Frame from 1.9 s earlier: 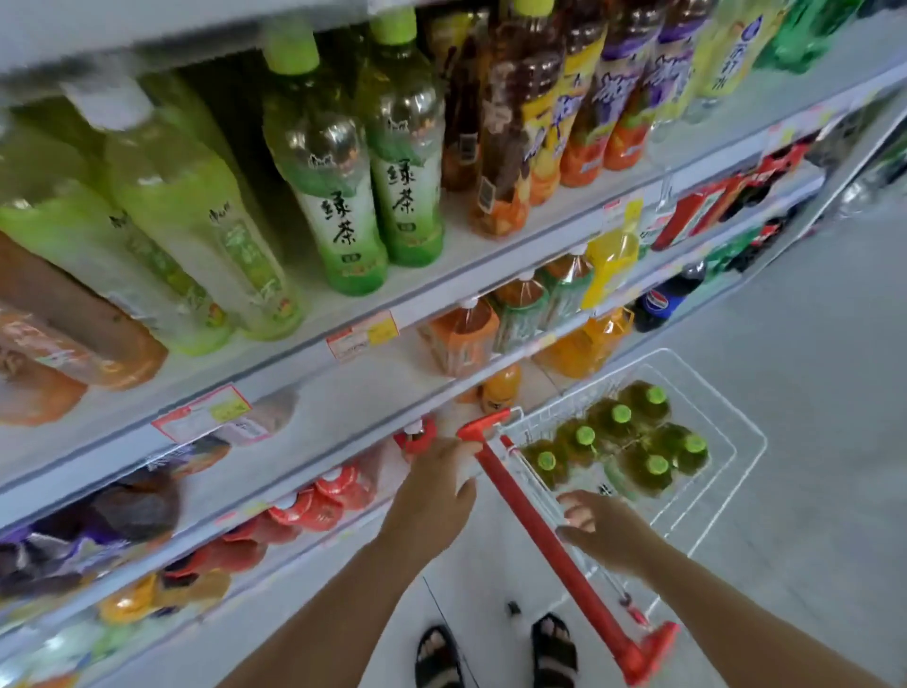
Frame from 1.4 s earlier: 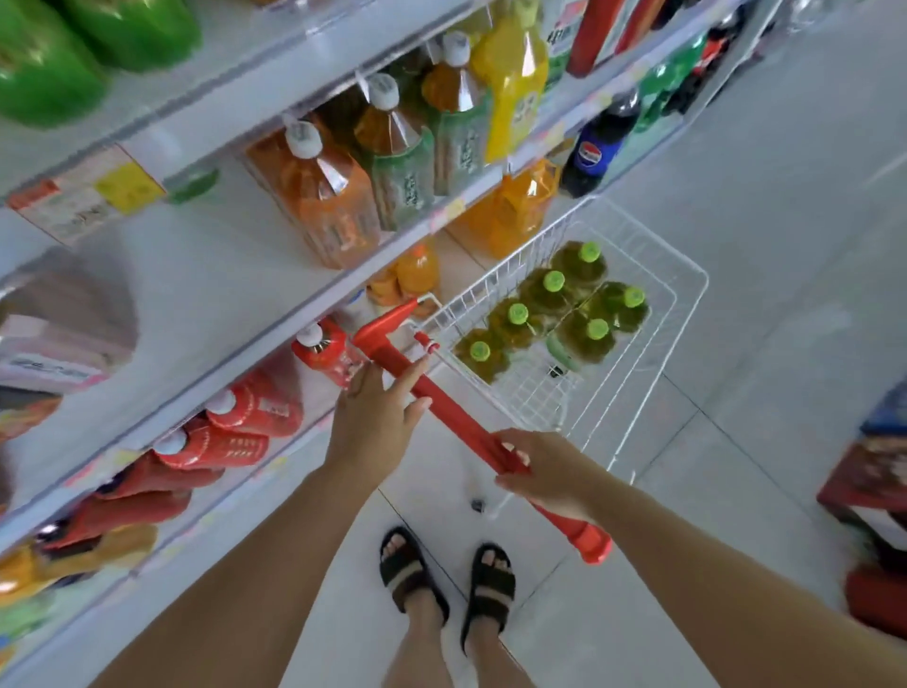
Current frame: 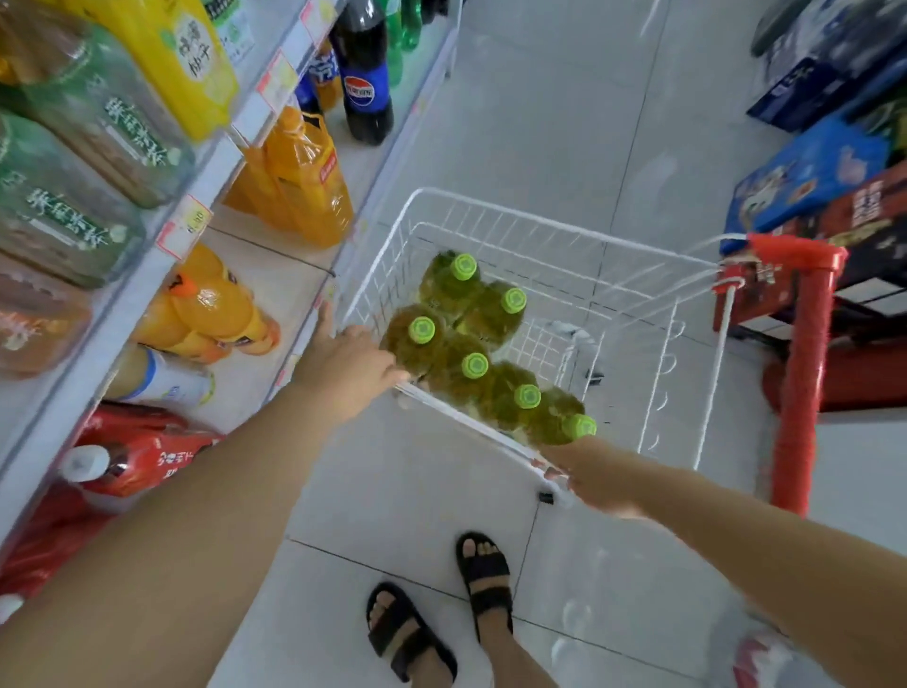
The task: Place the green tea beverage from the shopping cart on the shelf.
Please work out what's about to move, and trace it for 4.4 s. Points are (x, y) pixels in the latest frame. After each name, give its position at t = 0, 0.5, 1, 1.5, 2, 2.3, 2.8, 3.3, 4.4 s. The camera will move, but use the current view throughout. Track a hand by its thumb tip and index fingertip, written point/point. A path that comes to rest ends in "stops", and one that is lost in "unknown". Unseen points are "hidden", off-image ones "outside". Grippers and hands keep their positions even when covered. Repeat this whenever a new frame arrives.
white wire shopping cart with red handle: (567, 340) (510, 330) (452, 416) stops
large green tea bottle: (462, 373) (462, 373) (452, 359) hidden outside outside outside outside outside
large green tea bottle: (451, 284) (451, 284) (451, 284) hidden hidden hidden hidden hidden (394, 309)
left hand: (408, 366)/(389, 367) (363, 439)/(352, 441) (373, 404)/(370, 357) outside outside outside outside outside outside
right hand: (585, 471)/(536, 457) (468, 389)/(462, 340) (456, 348)/(445, 323) unknown

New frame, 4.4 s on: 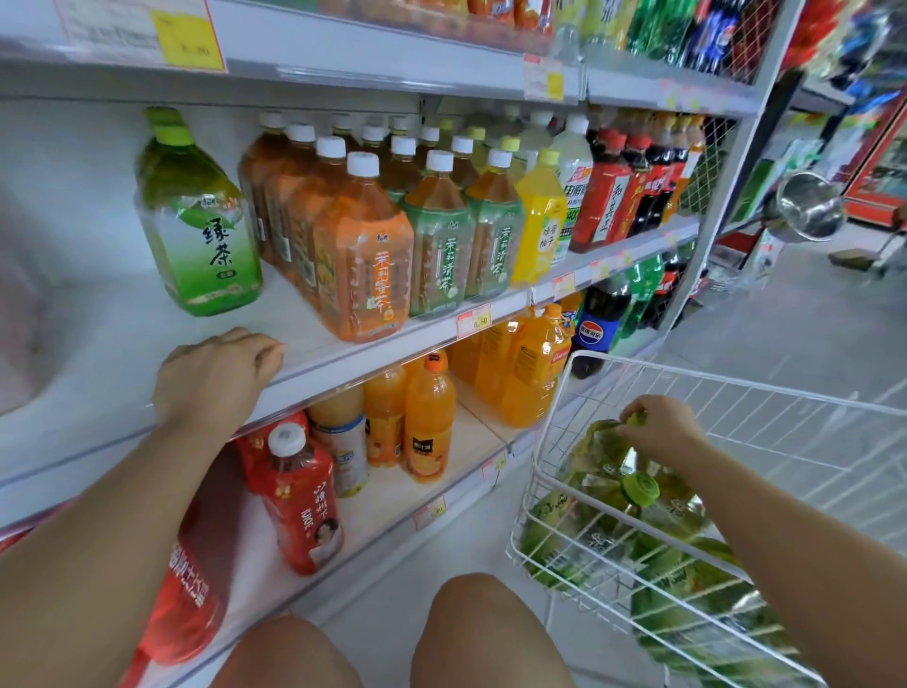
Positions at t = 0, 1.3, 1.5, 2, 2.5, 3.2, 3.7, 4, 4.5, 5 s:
large green tea bottle: (602, 461) (240, 284) (239, 271) (249, 260) (210, 201) stops
large green tea bottle: (581, 532) (581, 532) (581, 532) (581, 532) (581, 532) (576, 523) (621, 352) (417, 362) (247, 269) (263, 293)
left hand: (267, 342)/(263, 350) (228, 339)/(215, 285) (269, 332)/(209, 269) (274, 305)/(176, 252) (459, 334)/(465, 296) (585, 427)/(603, 420) (612, 360)/(565, 280) (457, 371)/(402, 241) (269, 242)/(152, 171) (278, 263)/(186, 205)
right hand: (618, 427)/(623, 424) (223, 199)/(183, 181) (228, 205)/(192, 188) (412, 272)/(383, 238) (625, 421)/(613, 397) (598, 481)/(597, 472) (629, 289)/(617, 252) (419, 257)/(389, 208) (361, 264)/(355, 188) (373, 265)/(354, 179)

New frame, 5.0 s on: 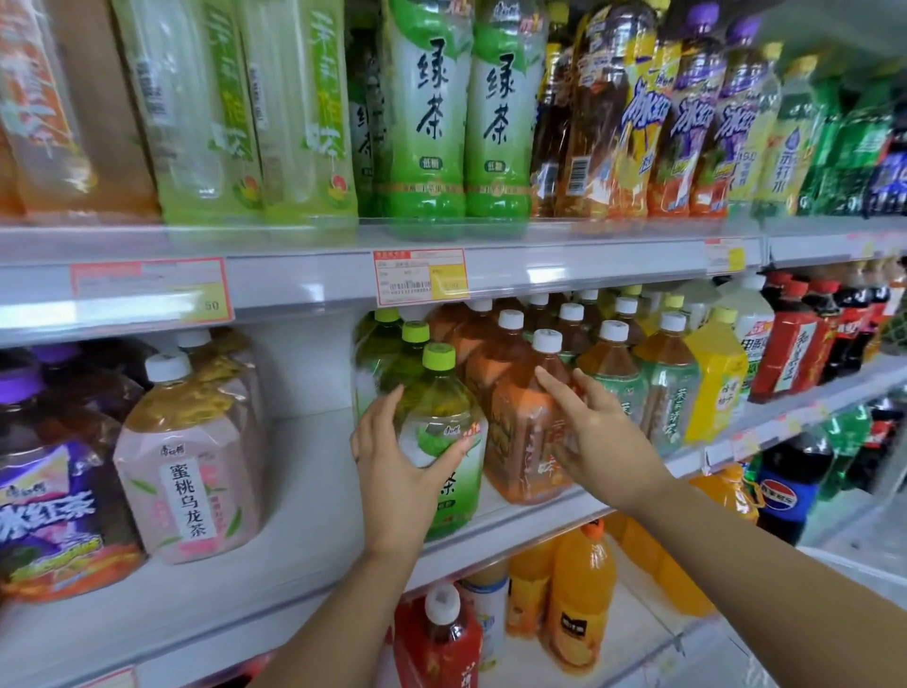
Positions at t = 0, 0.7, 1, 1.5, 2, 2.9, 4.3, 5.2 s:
large green tea bottle: outside outside outside outside outside (317, 451) (310, 366) hidden
left hand: (475, 438)/(404, 382) (761, 621)/(783, 618) outside/(890, 669) outside/(887, 676) outside/(806, 457) (352, 433)/(255, 399) (339, 420)/(345, 371) outside
right hand: (551, 435)/(540, 358) (877, 611)/(851, 585) outside outside outside (422, 469)/(407, 378) (416, 465)/(403, 374) outside

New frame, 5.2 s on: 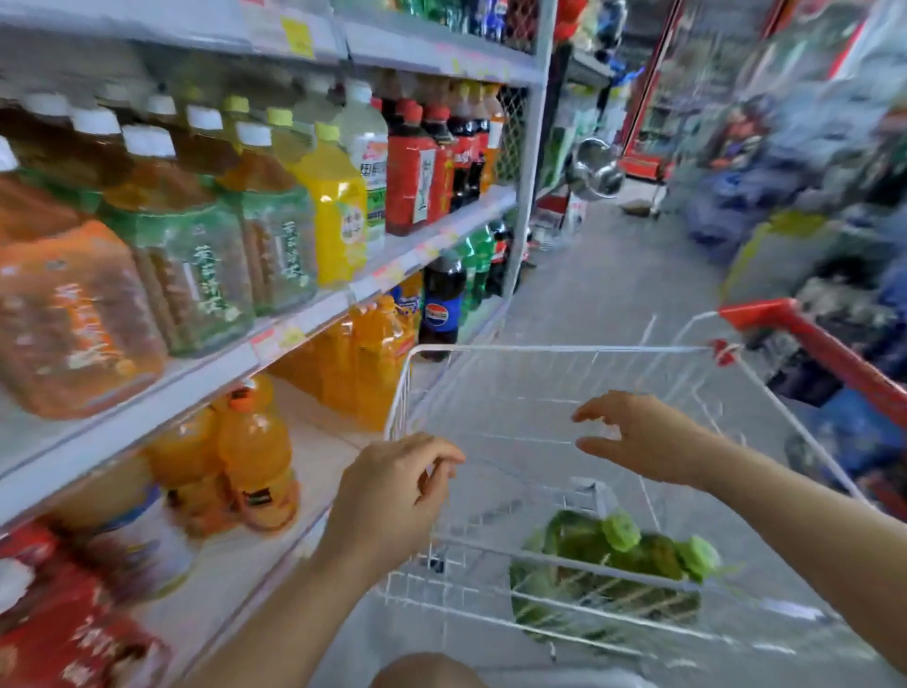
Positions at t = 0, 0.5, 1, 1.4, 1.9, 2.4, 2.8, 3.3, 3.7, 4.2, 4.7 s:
large green tea bottle: (570, 570) (569, 564) (579, 462) (585, 442) (573, 463) (560, 444) (424, 293) outside outside outside outside
large green tea bottle: (659, 579) (659, 579) (659, 579) (659, 579) (650, 592) (660, 574) (615, 292) outside hidden hidden hidden
left hand: (448, 462)/(463, 460) (463, 452)/(470, 460) (569, 460)/(536, 372) (610, 480)/(560, 373) (611, 499)/(546, 380) (600, 471)/(539, 374) (507, 328)/(365, 189) unknown
right hand: (574, 440)/(569, 417) (580, 544)/(599, 525) (588, 409)/(597, 398) (687, 334)/(654, 321) (709, 578)/(671, 533) (659, 519)/(646, 495) (604, 184)/(627, 201) outside unknown

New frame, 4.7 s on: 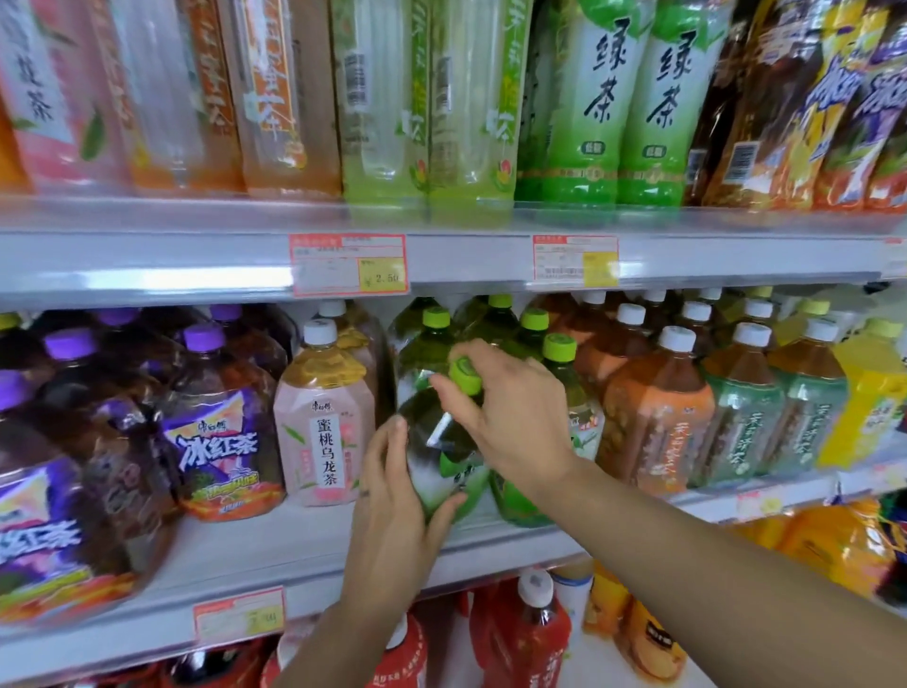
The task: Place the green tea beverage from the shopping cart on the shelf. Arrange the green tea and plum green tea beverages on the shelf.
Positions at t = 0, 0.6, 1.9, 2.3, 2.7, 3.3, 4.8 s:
left hand: (468, 482)/(404, 405) (623, 523)/(637, 482) outside unknown
right hand: (436, 369)/(452, 353) (683, 492)/(662, 457) unknown

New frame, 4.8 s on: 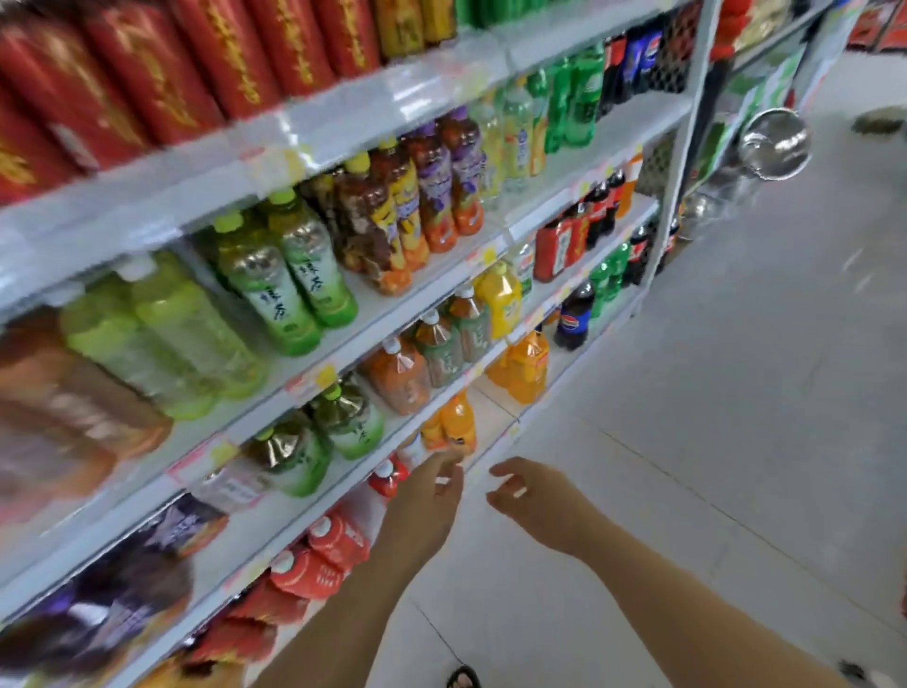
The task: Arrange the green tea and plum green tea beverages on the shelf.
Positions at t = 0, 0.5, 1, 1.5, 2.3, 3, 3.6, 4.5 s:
left hand: (456, 471)/(468, 456) (299, 377)/(297, 354) (288, 305)/(236, 303) (303, 295)/(264, 307) (301, 285)/(255, 256) (291, 256)/(233, 239) (256, 225)/(211, 216) (212, 239)/(181, 225)
right hand: (486, 488)/(489, 468) (368, 367)/(359, 362) (324, 295)/(336, 253) (312, 288)/(322, 255) (316, 260)/(284, 196) (306, 266)/(270, 198) (319, 255)/(282, 208) (286, 276)/(238, 222)

